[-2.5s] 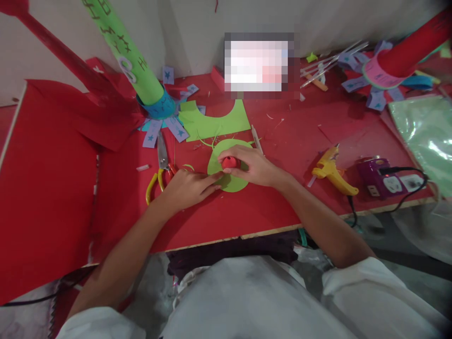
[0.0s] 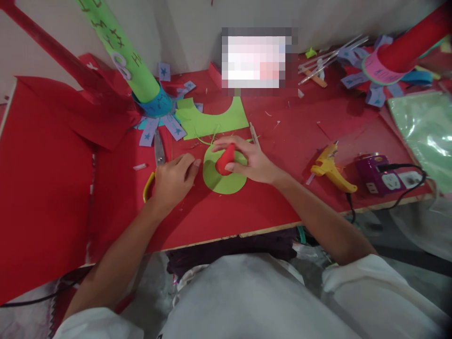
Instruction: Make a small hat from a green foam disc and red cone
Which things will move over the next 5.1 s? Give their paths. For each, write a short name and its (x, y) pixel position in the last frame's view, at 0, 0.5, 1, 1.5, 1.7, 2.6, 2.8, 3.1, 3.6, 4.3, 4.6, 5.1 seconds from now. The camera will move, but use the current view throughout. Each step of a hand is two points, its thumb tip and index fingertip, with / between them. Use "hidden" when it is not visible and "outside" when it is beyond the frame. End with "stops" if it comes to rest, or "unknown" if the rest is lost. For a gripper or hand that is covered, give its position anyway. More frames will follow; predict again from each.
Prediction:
left hand: (197, 161)/(192, 170) (195, 162)/(199, 161) (195, 161)/(198, 161) (208, 172)/(213, 169) (211, 176)/(212, 176) (210, 173)/(213, 173) (210, 173)/(214, 170) (209, 172)/(214, 168) (213, 179)/(217, 175) (211, 177)/(216, 174) (213, 179)/(216, 173) (215, 181)/(216, 176)
right hand: (228, 164)/(215, 146) (265, 119)/(244, 125) (264, 122)/(243, 135) (224, 161)/(217, 149) (225, 160)/(217, 148) (221, 162)/(210, 149) (221, 163)/(210, 149) (221, 163)/(209, 147) (221, 163)/(208, 147) (222, 161)/(211, 144) stops

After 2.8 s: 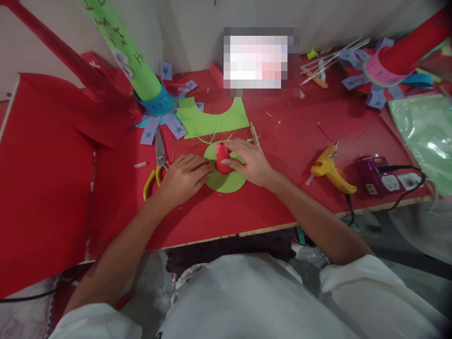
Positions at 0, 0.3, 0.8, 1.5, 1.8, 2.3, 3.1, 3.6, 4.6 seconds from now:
left hand: (210, 172)/(214, 169) (209, 171)/(214, 168) (212, 179)/(217, 175) (211, 176)/(216, 173) (213, 178)/(215, 172) (214, 180)/(216, 175) (210, 177)/(214, 176) (205, 172)/(197, 181) (158, 136)/(152, 160)

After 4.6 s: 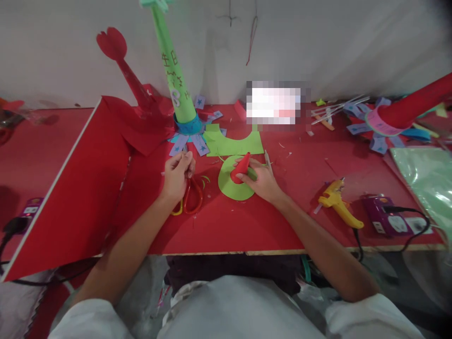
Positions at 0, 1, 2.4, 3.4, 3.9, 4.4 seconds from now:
small hat with red cone and green brim: (238, 175) hidden (296, 155) stops
green sheet with round cutout: (234, 146) (234, 146) (238, 148) (261, 146) stops
left hand: (195, 151)/(183, 169) (220, 161)/(226, 155) (227, 151)/(231, 141) (254, 145)/(245, 148) (253, 149)/(247, 152) (256, 147)/(255, 138)

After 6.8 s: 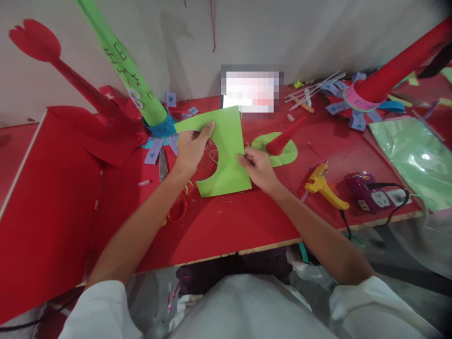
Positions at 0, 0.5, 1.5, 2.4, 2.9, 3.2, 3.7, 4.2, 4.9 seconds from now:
green sheet with round cutout: (229, 151) (231, 151) (239, 154) (212, 104) (175, 77) (170, 66) (154, 57) (125, 34) outside
scissors with yellow and red handles: (166, 186) (166, 186) (166, 186) (166, 186) (166, 186) (166, 186) (146, 188) (190, 185) (204, 171)
right hand: (234, 155)/(249, 164) (235, 154)/(249, 164) (244, 146)/(248, 156) (238, 157)/(238, 169) (186, 233)/(184, 219) (164, 215)/(163, 197) (174, 204)/(170, 183) (205, 207)/(214, 189) (217, 189)/(209, 185)

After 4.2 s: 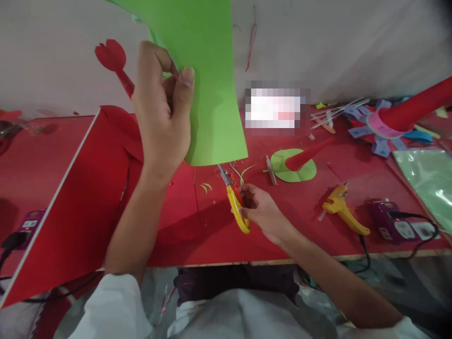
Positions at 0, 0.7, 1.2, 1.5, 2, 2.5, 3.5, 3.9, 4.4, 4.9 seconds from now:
green sheet with round cutout: (209, 61) (148, 2) (135, 11) (177, 42) (194, 51) (202, 61) (195, 53) (202, 61) (221, 74) (217, 69)
scissors with yellow and red handles: (230, 187) (244, 175) (236, 179) (237, 178) (238, 178) (239, 179) (239, 177) (238, 176) (241, 175) (242, 173)
left hand: (190, 72)/(173, 91) (146, 44)/(142, 79) (139, 43)/(134, 83) (169, 60)/(158, 95) (187, 69)/(172, 99) (191, 75)/(178, 99) (192, 71)/(176, 105) (195, 77)/(181, 105) (215, 89)/(195, 113) (212, 86)/(193, 113)
right hand: (229, 210)/(236, 194) (245, 194)/(230, 190) (231, 200)/(229, 197) (229, 198)/(233, 196) (225, 196)/(234, 196) (226, 196)/(236, 196) (228, 192)/(239, 198) (225, 194)/(235, 195) (228, 192)/(234, 195) (230, 190)/(239, 196)

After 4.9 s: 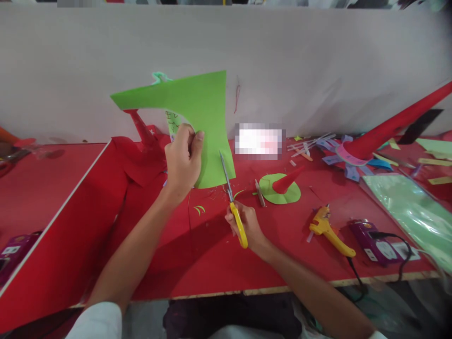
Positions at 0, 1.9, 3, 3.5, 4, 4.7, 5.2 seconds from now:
green sheet with round cutout: (210, 121) (231, 141) (231, 142) (230, 150) (238, 159) (238, 159) (230, 166)
scissors with yellow and red handles: (231, 196) hidden (240, 191) (238, 194) (242, 192) (243, 193) (238, 195)
left hand: (206, 132)/(191, 147) (224, 151)/(214, 161) (230, 144)/(212, 160) (228, 149)/(219, 166) (235, 161)/(226, 174) (238, 160)/(229, 174) (232, 148)/(225, 160)

